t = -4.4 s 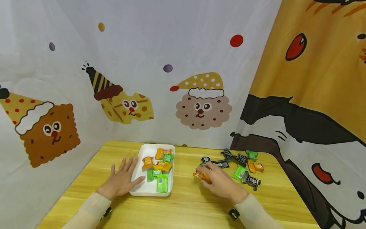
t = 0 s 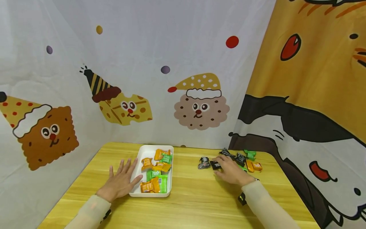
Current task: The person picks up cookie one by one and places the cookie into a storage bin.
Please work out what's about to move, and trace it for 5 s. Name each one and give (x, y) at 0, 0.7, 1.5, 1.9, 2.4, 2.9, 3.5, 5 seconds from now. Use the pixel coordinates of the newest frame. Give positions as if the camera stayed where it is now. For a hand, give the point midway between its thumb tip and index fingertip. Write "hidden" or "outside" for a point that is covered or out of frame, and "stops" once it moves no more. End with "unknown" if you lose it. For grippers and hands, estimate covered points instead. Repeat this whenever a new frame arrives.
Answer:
black cookie packet with barcode: (216, 165) (216, 165) (216, 167) (216, 167) (215, 168) (212, 166) (202, 167) (164, 170)
right hand: (214, 166) (218, 166) (218, 168) (218, 169) (217, 170) (214, 168) (203, 168) (165, 170)

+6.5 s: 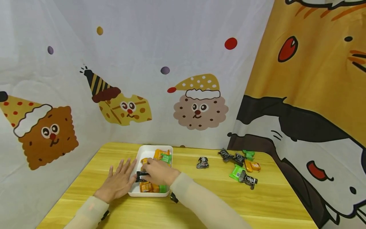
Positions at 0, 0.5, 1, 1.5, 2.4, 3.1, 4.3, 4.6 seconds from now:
right hand: (143, 175) (154, 176) (168, 174) (193, 174) (243, 181) stops

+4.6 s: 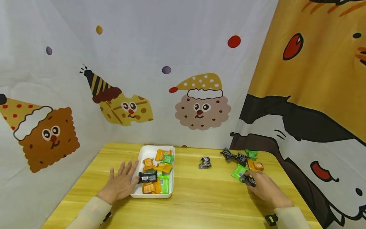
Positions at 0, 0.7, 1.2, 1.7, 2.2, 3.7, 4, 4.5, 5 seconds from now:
black cookie packet with white lettering: (248, 180) (248, 183) (244, 182) (237, 184) (229, 184) (196, 185) (188, 184) (176, 182) (163, 183)
right hand: (248, 182) (248, 183) (243, 184) (235, 185) (228, 187) (196, 187) (187, 186) (175, 184) (162, 184)

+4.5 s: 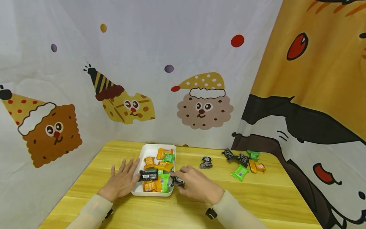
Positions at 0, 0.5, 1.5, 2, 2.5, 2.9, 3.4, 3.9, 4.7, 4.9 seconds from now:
black cookie packet with white lettering: (177, 181) (163, 182) stops
crumpled black cookie packet: (206, 163) (206, 163) (206, 163) (206, 163) (206, 163) (206, 163) (204, 165) (203, 164) (200, 166) (198, 165)
right hand: (175, 183) (163, 183) (170, 182) (185, 179) (194, 174) (198, 169) (200, 167) (201, 166) (199, 168) (197, 168)

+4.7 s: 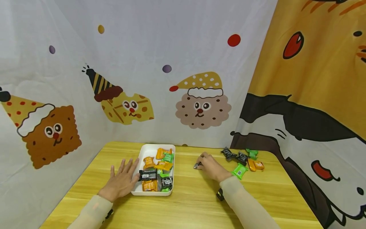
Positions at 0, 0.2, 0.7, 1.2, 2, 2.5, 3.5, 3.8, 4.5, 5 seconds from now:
crumpled black cookie packet: (198, 165) (197, 164) (190, 163) (184, 161) (173, 158) (164, 156) (148, 152) stops
right hand: (198, 167) (196, 167) (190, 165) (184, 164) (173, 159) (163, 158) (155, 158) (159, 159) (174, 165) (192, 165)

